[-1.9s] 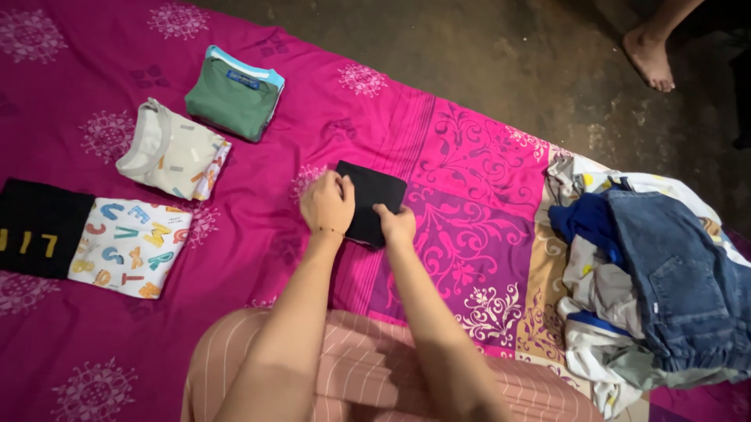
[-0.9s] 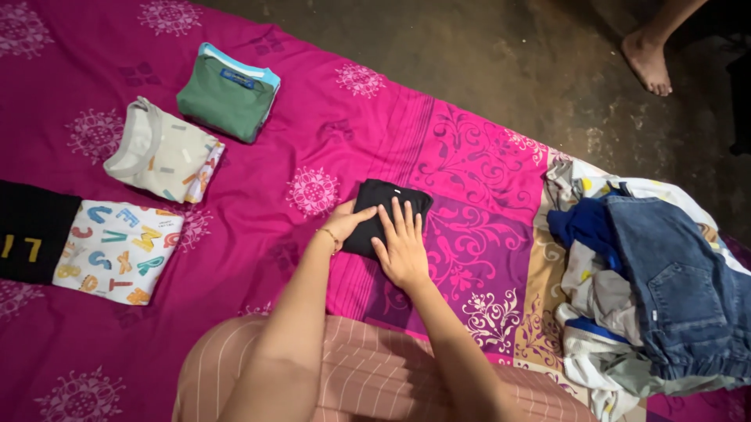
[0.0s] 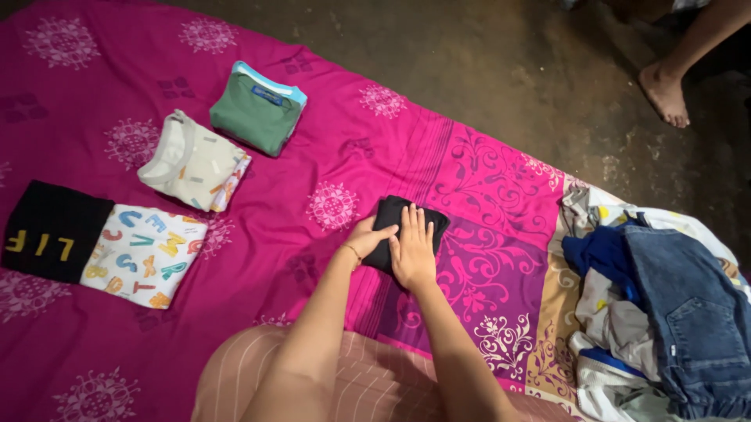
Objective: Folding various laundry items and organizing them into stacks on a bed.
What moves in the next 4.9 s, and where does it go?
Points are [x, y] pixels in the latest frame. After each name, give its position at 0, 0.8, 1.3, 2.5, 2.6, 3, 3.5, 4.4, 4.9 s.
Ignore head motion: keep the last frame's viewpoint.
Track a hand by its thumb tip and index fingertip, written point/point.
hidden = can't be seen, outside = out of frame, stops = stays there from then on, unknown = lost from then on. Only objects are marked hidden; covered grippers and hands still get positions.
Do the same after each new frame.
plain black folded shirt: [405, 236] [328, 199] [336, 202] [328, 211] [333, 214] [335, 236] [329, 240] [301, 169] [274, 146]
green folded shirt with blue label: [256, 113] [256, 113] [261, 110] [270, 98] [290, 119] [325, 191] [331, 204] [301, 127] [280, 99]
left hand: [395, 223]/[396, 217] [315, 185]/[317, 178] [305, 193]/[300, 191] [310, 194]/[317, 191] [312, 194]/[319, 194] [304, 198]/[312, 198] [292, 190]/[309, 189] [283, 124]/[279, 105] [256, 97]/[243, 57]
right hand: [393, 236]/[408, 208] [352, 194]/[368, 170] [286, 135]/[305, 141] [304, 113]/[313, 111] [325, 136]/[329, 132] [354, 201]/[357, 197] [358, 215]/[370, 210] [325, 141]/[328, 132] [297, 113]/[304, 108]

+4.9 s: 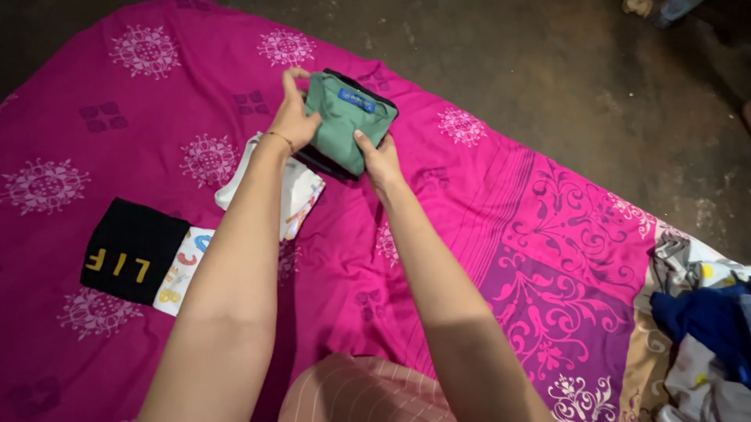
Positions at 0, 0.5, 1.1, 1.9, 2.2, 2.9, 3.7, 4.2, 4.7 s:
plain black folded shirt: [329, 162] [332, 167] [306, 140] stops
blue denim shorts: outside outside outside outside outside outside [746, 339] outside [620, 247]
left hand: [317, 114]/[307, 72] [323, 112]/[320, 81] [347, 119]/[338, 93] [388, 196]/[382, 153] [413, 228]/[408, 183] [535, 297]/[532, 250] [691, 406]/[706, 359] [696, 384]/[699, 334] [704, 369]/[734, 314]
right hand: [358, 131]/[363, 124] [358, 134]/[365, 128] [393, 156]/[387, 153] [370, 255]/[376, 226] [400, 284]/[399, 251] [568, 333]/[578, 298] outside outside [720, 316]/[721, 310]

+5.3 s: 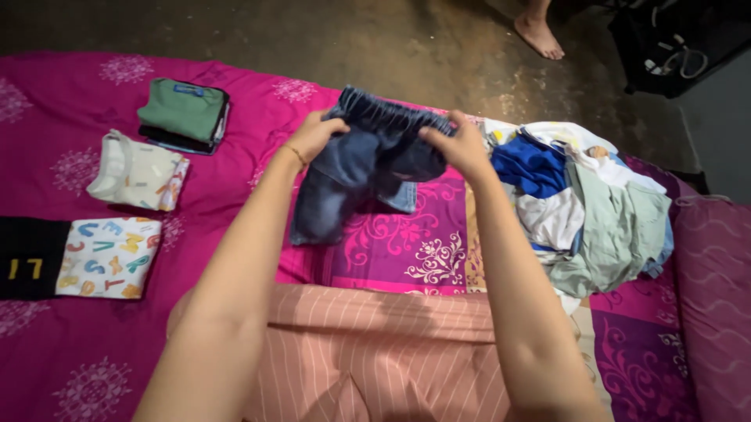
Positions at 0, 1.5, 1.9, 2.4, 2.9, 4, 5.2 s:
blue denim shorts: [366, 158] [375, 149] [383, 144] [409, 138] [366, 207] [357, 202] [357, 202]
left hand: [347, 127]/[354, 123] [359, 69]/[402, 93] [361, 73]/[365, 79] [343, 83]/[373, 118] [315, 196]/[300, 195] [346, 223]/[334, 192] [347, 222]/[333, 192]
right hand: [425, 134]/[440, 124] [389, 114]/[378, 94] [398, 119]/[406, 88] [394, 140]/[406, 117] [391, 203]/[403, 190] [379, 220]/[396, 199] [379, 219]/[394, 197]

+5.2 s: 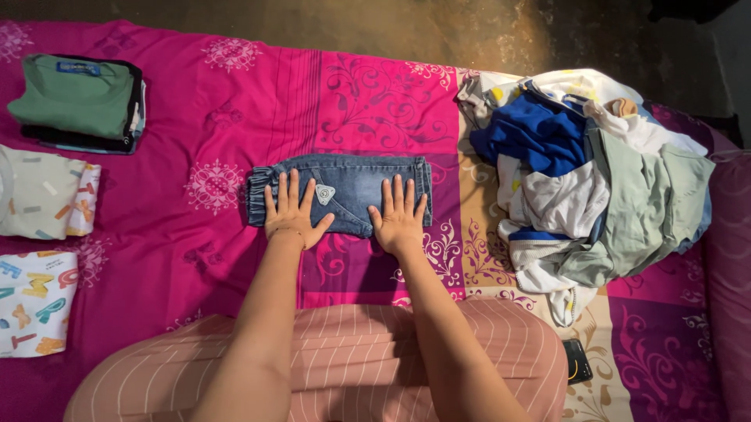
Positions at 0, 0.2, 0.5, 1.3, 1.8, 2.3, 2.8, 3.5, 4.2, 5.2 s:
blue denim shorts: [340, 193] [340, 193] [340, 193] [340, 193] [323, 196] [318, 197] [319, 194] [323, 192] [280, 193] [276, 198]
right hand: [371, 208]/[387, 179] [370, 208]/[387, 179] [371, 207]/[388, 178] [397, 195]/[413, 169] [380, 197]/[389, 186] [360, 206]/[364, 178] [364, 207]/[368, 178] [380, 205]/[387, 194] [286, 196]/[288, 165] [275, 212]/[276, 176]

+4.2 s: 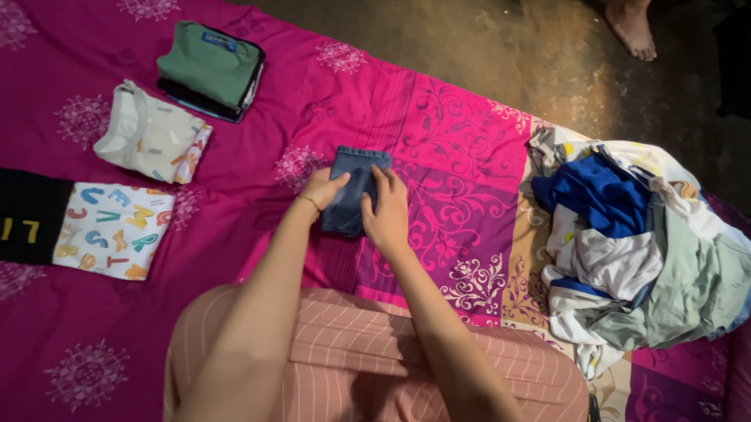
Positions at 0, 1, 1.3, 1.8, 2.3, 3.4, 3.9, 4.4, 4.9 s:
blue denim shorts: [356, 191] [349, 195] [350, 195] [316, 174] [294, 165] [312, 95] [309, 107] [308, 108] [295, 111]
left hand: [348, 173]/[351, 177] [341, 184]/[330, 154] [340, 181]/[325, 154] [299, 144]/[327, 152] [258, 153]/[294, 127] [246, 148]/[278, 119] [256, 151]/[284, 125] [260, 153]/[288, 131] [325, 161]/[314, 146]
right hand: [364, 195]/[373, 168] [346, 207]/[354, 175] [351, 200]/[386, 172] [302, 210]/[302, 179] [290, 172]/[301, 129] [331, 100]/[335, 92] [322, 110]/[329, 104] [319, 112]/[347, 114] [350, 156]/[354, 140]

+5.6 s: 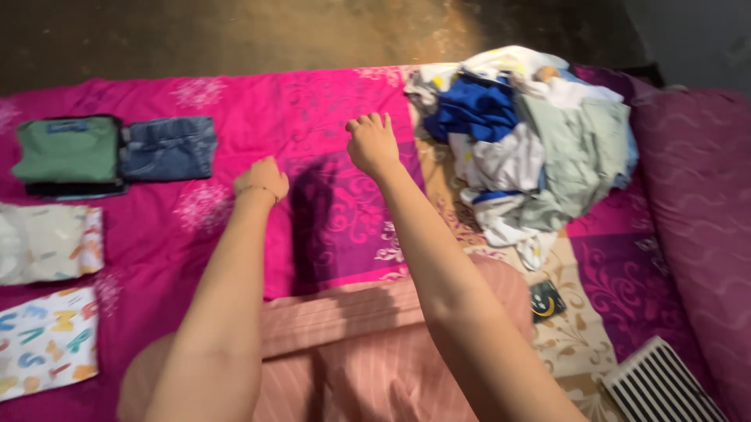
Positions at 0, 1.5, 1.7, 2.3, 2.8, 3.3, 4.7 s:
pale sage green garment: [575, 158] [436, 137] [392, 134] [297, 148] [253, 99] [260, 152] [295, 49]
left hand: [283, 174]/[270, 167] [411, 85]/[414, 75] [363, 74]/[377, 65] [284, 104]/[272, 87] [185, 81]/[153, 66] [256, 149]/[237, 124] [162, 38]/[163, 24]
right hand: [354, 141]/[350, 128] [439, 57]/[445, 66] [389, 44]/[399, 51] [310, 80]/[298, 60] [325, 41]/outside [284, 75]/[283, 64] [418, 38]/[420, 34]

